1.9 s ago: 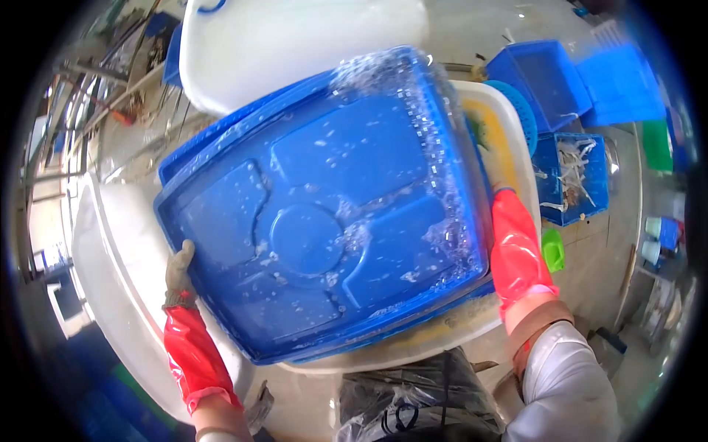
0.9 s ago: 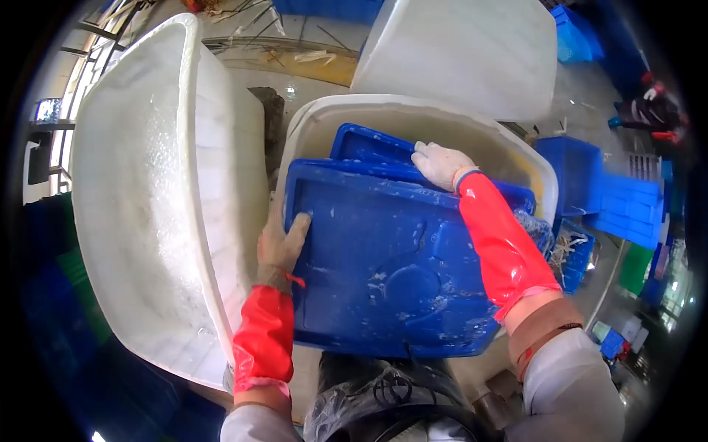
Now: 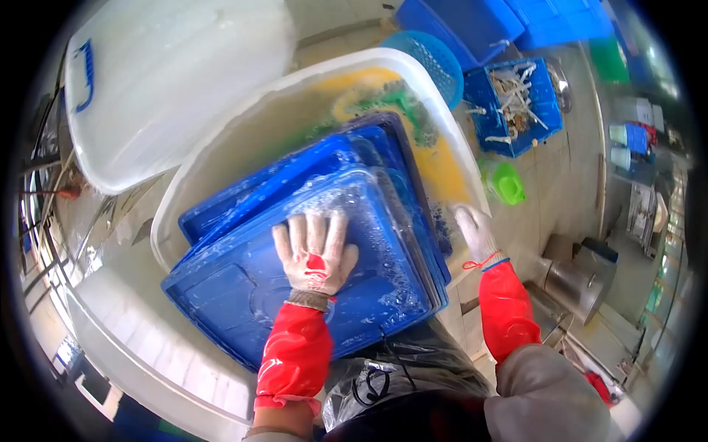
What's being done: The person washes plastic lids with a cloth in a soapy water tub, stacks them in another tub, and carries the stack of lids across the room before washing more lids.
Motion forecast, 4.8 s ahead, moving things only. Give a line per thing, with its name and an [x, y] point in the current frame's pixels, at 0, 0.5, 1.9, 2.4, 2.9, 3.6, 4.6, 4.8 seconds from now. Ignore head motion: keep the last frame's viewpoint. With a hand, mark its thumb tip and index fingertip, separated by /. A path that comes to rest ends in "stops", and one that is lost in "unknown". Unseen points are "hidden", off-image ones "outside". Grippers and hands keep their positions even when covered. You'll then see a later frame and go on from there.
stack of blue plastic lids: [310, 265] [341, 249] [263, 294] [282, 298] [284, 291] [291, 303] [306, 288] [306, 285]
yellow washing cloth: [440, 171] [443, 166] [190, 164] hidden hidden hidden hidden hidden
left hand: [350, 247]/[338, 211] [348, 240]/[330, 212] [331, 240]/[313, 202] [231, 310]/[199, 297] [238, 315]/[209, 299] [244, 324]/[220, 314] [279, 324]/[249, 317] [288, 326]/[259, 330]
right hand: [457, 213]/[452, 208] [428, 191]/[429, 183] [206, 194]/[211, 187] [374, 201]/[392, 161] [349, 174]/[372, 140] [354, 194]/[377, 159] [371, 250]/[380, 221] [374, 247]/[381, 221]

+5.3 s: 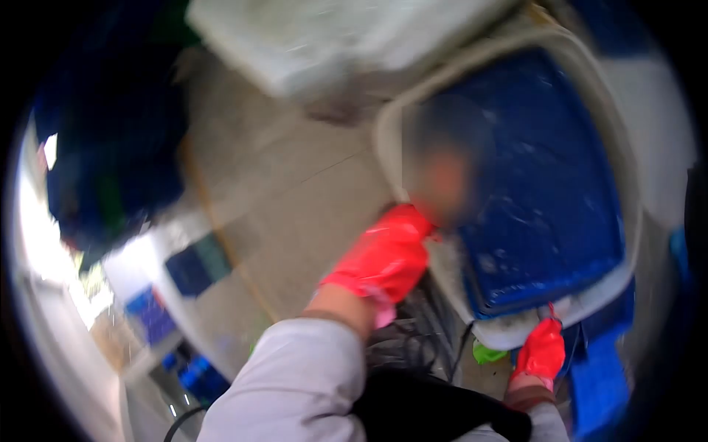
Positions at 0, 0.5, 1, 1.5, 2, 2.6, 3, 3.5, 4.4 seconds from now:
stack of blue plastic lids: [531, 188] [518, 197] [513, 210] [522, 226] [520, 212] [510, 127] [520, 105] [515, 124] [523, 143]
stack of grey, green and blue lids: hidden hidden hidden hidden [576, 301] [592, 252] [578, 241] [585, 245] [586, 245]
left hand: [468, 189]/[471, 156] [507, 141]/[494, 98] [513, 145]/[502, 112] [521, 145]/[504, 133] [620, 211]/[609, 162] [618, 198]/[634, 165] [610, 194]/[625, 171] [577, 246]/[599, 215] [581, 256]/[605, 232]
right hand: [567, 284]/[558, 277] [551, 295]/[545, 289] [554, 302]/[546, 294] [558, 311]/[550, 301] [560, 330]/[557, 333] [588, 247]/[588, 249] [558, 315]/[556, 310] [585, 281]/[587, 277] [633, 189]/[630, 182]

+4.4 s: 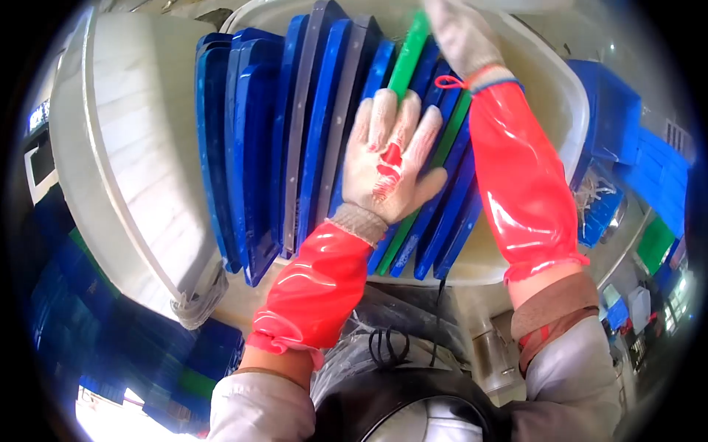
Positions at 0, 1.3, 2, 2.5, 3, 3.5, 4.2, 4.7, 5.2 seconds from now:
stack of grey, green and blue lids: [426, 166] [443, 177] [443, 177] [448, 180] [435, 182] [487, 263] [420, 395] outside outside
left hand: [436, 180]/[439, 117] [442, 174]/[407, 130] [404, 180]/[405, 128] [422, 207]/[397, 164] [426, 188]/[405, 158] [488, 331]/[462, 247] outside/[397, 419] outside outside
right hand: [426, 3]/outside [469, 82]/[479, 68] [513, 132]/[528, 111] [478, 192]/[504, 164] [468, 185]/[495, 152] [559, 284]/[571, 242] outside/[535, 421] outside outside

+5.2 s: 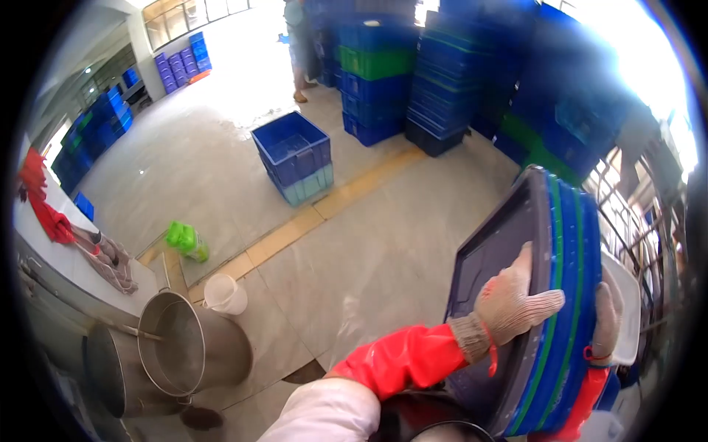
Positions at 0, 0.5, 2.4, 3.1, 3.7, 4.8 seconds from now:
stack of grey, green and blue lids: [531, 298] [361, 149] [292, 142] [284, 140] [285, 127] [268, 144]
left hand: [564, 293]/[544, 253] [358, 141]/[342, 132] [288, 135]/[284, 130] [255, 147]/[253, 152] [249, 144]/[251, 148] [251, 109]/[248, 115]
right hand: [606, 283]/[601, 261] [392, 119]/[384, 115] [338, 134]/[337, 139] [343, 147]/[339, 153] [331, 129]/[331, 134] [289, 193]/[290, 201]

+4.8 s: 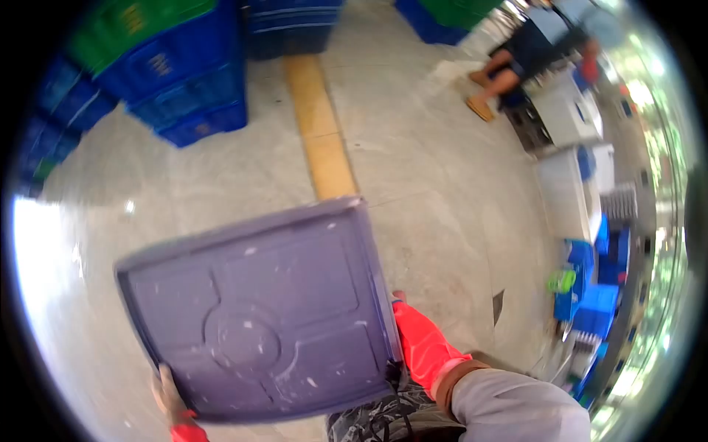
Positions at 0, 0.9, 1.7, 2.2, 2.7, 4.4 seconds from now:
stack of grey, green and blue lids: [260, 320] [320, 341] [436, 309] [336, 293] [318, 291] [373, 253]
blue plastic crate: hidden [219, 263] [244, 284] [205, 279] [205, 279] hidden
left hand: [160, 364]/[161, 363] [197, 359]/[206, 353] [313, 309]/[321, 309] [223, 310]/[230, 310] [224, 352]/[231, 347] [399, 278]/[403, 270]
right hand: [378, 286]/[378, 284] [442, 311]/[435, 312] [476, 310]/[468, 314] [411, 265]/[401, 268] [421, 301]/[416, 303] [530, 343]/[525, 343]

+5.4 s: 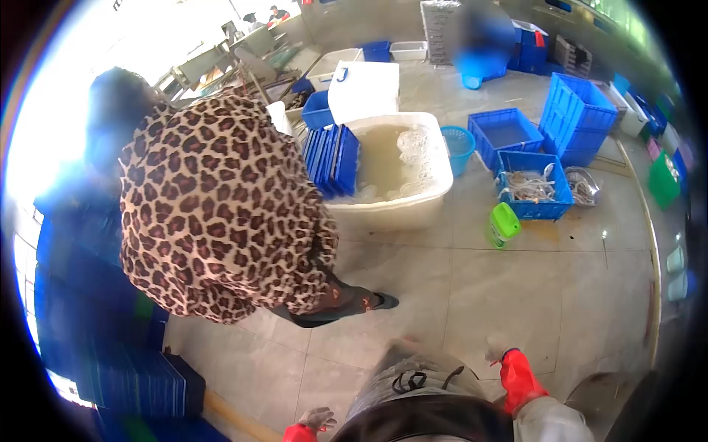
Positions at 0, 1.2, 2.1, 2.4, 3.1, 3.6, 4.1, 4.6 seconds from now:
stack of blue plastic lids: [330, 160] [330, 160] [339, 159] [340, 162] [349, 160] [345, 158] [350, 135] [336, 130]
left hand: [332, 419]/[334, 407] [348, 207]/[340, 206] [334, 132]/[331, 132] [342, 135]/[340, 141] [340, 151]/[336, 155] [341, 152]/[335, 157] [363, 136]/[349, 129] [344, 119]/[329, 122]
right hand: [483, 353]/[488, 349] [430, 182]/[434, 188] [341, 140]/[343, 136] [340, 140]/[344, 140] [357, 158]/[369, 151] [356, 151]/[364, 143] [387, 127]/[388, 122] [355, 96]/[351, 97]

